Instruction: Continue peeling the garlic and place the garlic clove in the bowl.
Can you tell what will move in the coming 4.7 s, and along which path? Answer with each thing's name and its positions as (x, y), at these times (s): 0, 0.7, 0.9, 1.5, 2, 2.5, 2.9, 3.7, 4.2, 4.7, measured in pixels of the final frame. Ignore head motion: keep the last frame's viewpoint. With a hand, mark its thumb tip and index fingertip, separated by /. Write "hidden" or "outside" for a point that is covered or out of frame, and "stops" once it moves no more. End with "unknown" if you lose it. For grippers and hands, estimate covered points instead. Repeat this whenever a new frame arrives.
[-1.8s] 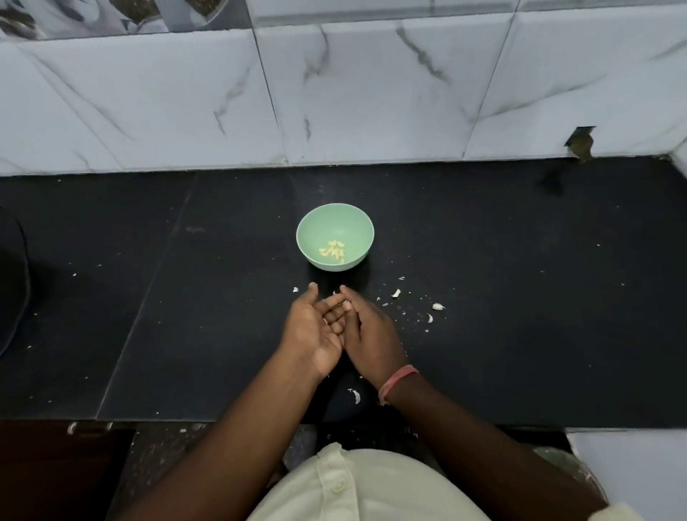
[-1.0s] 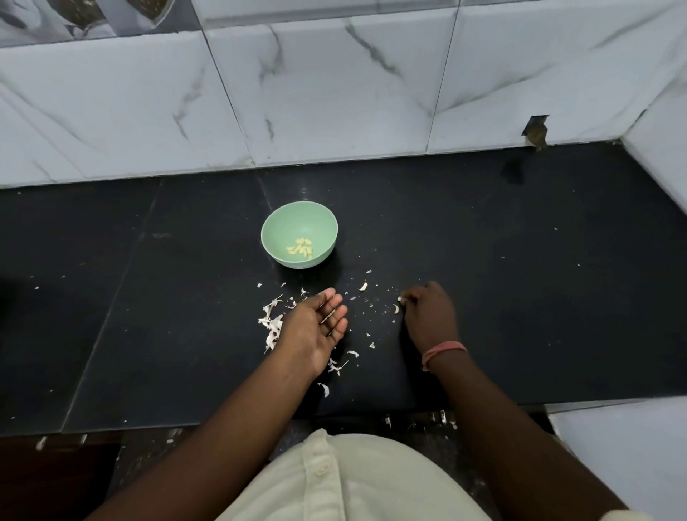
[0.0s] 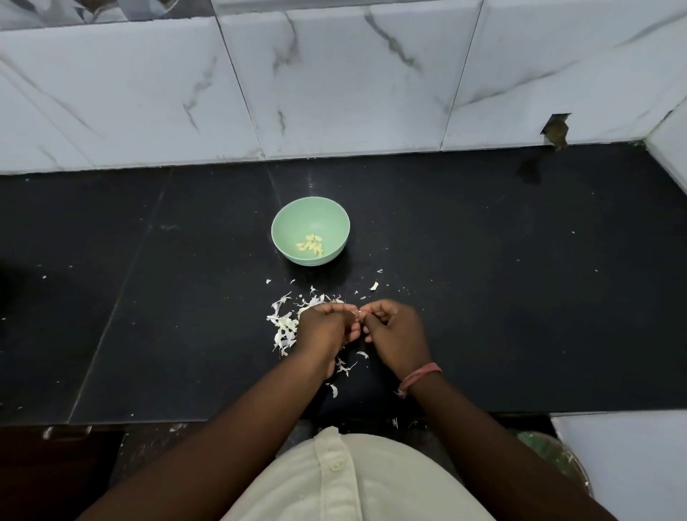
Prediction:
plump white garlic clove: (359, 315) (348, 308) (345, 306) (336, 301) (316, 304) (328, 310) (335, 312) (342, 308) (344, 296) (337, 294)
left hand: (354, 318)/(357, 313) (348, 311)/(357, 303) (346, 315)/(358, 307) (330, 312)/(334, 300) (319, 310)/(321, 303) (326, 314)/(331, 308) (331, 313)/(337, 306) (338, 308)/(348, 308) (340, 299)/(346, 293) (333, 297)/(340, 293)
right hand: (367, 317)/(359, 316) (369, 307)/(367, 307) (367, 302)/(360, 304) (350, 305)/(342, 309) (334, 310)/(327, 314) (343, 309)/(335, 316) (348, 310)/(342, 318) (355, 306)/(346, 314) (351, 294)/(349, 301) (347, 292)/(345, 301)

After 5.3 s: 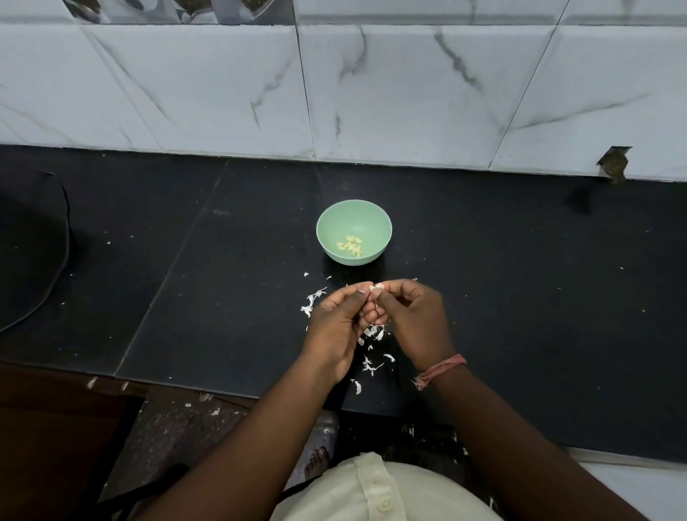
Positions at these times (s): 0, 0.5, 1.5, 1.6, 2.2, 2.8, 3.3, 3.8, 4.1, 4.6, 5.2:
plump white garlic clove: (375, 288) (375, 291) (370, 299) (369, 297) (360, 286) (371, 290) (382, 300) (366, 240) hidden hidden hidden
left hand: (366, 292)/(373, 288) (369, 293)/(375, 292) (367, 303)/(372, 298) (365, 303)/(369, 294) (359, 293)/(358, 280) (371, 298)/(364, 287) (384, 300)/(372, 291) (334, 278)/(336, 262) (324, 282)/(333, 264) (360, 280)/(376, 283) (363, 299)/(375, 294)
right hand: (377, 293)/(373, 292) (379, 293)/(373, 296) (374, 299)/(372, 303) (379, 296)/(375, 299) (383, 314)/(366, 304) (387, 292)/(379, 261) (386, 297)/(396, 272) (367, 248)/(368, 228) (366, 242)/(361, 230) (386, 299)/(380, 296) (415, 298)/(407, 302)

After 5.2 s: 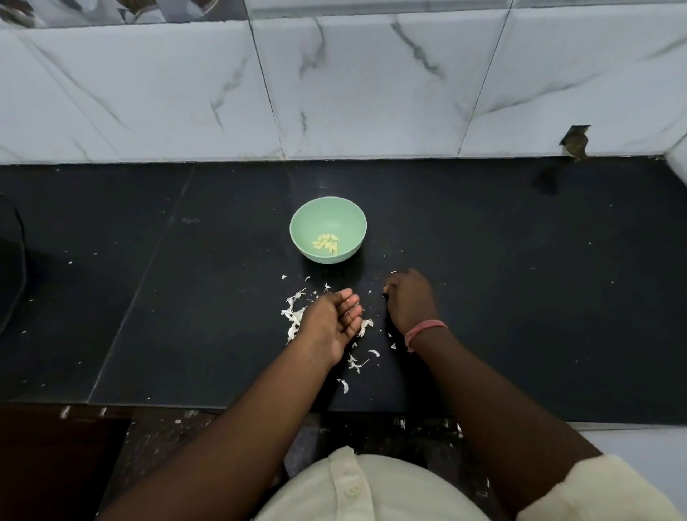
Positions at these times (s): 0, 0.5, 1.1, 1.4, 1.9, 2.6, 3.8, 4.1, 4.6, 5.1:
small white garlic clove: (385, 292) (369, 294) (369, 305) (364, 307) hidden hidden (360, 291) (359, 290) (357, 283) (353, 289)
left hand: (343, 297)/(354, 291) (370, 301)/(371, 300) (361, 305)/(368, 309) (359, 308)/(363, 310) (351, 301)/(358, 300) (353, 304)/(361, 299) (358, 299)/(365, 300) (357, 295)/(364, 298) (354, 291)/(357, 290) (350, 291)/(355, 297)
right hand: (395, 291)/(388, 296) (376, 294)/(371, 293) (379, 308)/(369, 307) (374, 307)/(372, 309) (381, 304)/(376, 313) (375, 291)/(372, 296) (372, 291)/(369, 289) (366, 289)/(359, 289) (361, 284)/(357, 285) (357, 290)/(353, 288)

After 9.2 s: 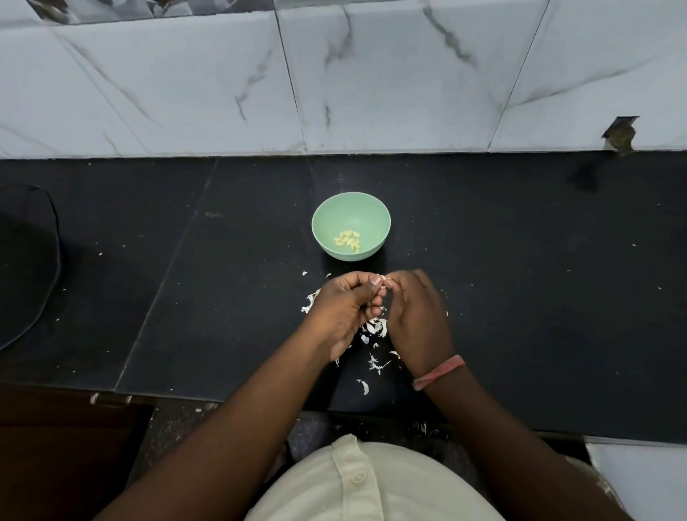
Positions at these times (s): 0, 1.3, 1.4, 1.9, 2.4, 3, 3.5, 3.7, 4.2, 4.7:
small white garlic clove: (382, 279) (379, 271) (380, 271) (387, 267) (381, 269) (372, 274) (367, 278) (364, 277) (363, 273) (359, 242)
left hand: (380, 281)/(388, 287) (376, 273)/(381, 274) (376, 272)/(381, 273) (368, 279)/(371, 279) (348, 298)/(355, 294) (363, 271)/(360, 259) (363, 277)/(358, 267) (359, 276)/(354, 267) (360, 278)/(355, 267) (333, 292)/(347, 278)
right hand: (398, 283)/(388, 288) (388, 274)/(380, 273) (389, 272)/(381, 274) (391, 265)/(388, 262) (381, 275)/(382, 265) (376, 281)/(373, 274) (376, 280)/(368, 279) (375, 279)/(372, 268) (372, 275)/(385, 243) (361, 243)/(371, 232)

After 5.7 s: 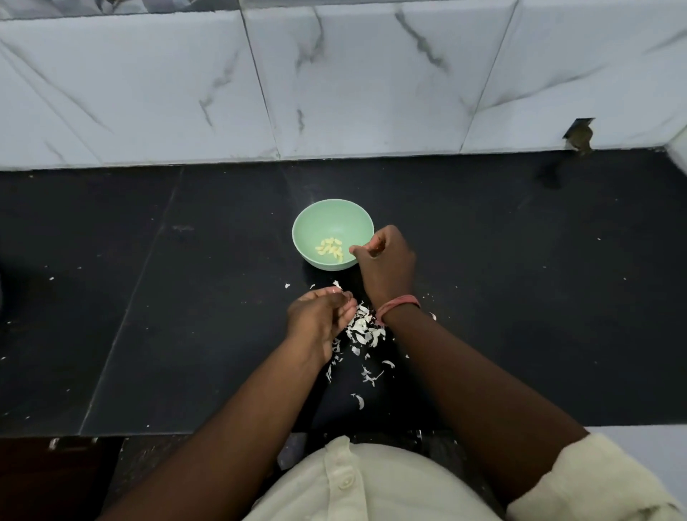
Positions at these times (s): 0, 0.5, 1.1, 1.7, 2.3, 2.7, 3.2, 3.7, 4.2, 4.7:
slender white garlic clove: (434, 316) (434, 316) (398, 312) (388, 316) (385, 313) (382, 311) (381, 311) (385, 303) (371, 301) (363, 294)
left hand: (348, 300)/(343, 294) (361, 308)/(362, 303) (376, 313)/(381, 307) (370, 300)/(369, 307) (356, 310)/(362, 303) (355, 302)/(361, 297) (343, 299)/(350, 293) (360, 308)/(365, 297) (370, 306)/(368, 300) (362, 298)/(359, 293)
right hand: (357, 249)/(371, 249) (448, 311)/(437, 303) (404, 312)/(399, 309) (396, 315)/(392, 318) (398, 319)/(390, 324) (390, 316)/(390, 318) (388, 313)/(389, 310) (392, 301)/(385, 309) (372, 296)/(366, 308) (368, 297)/(362, 298)

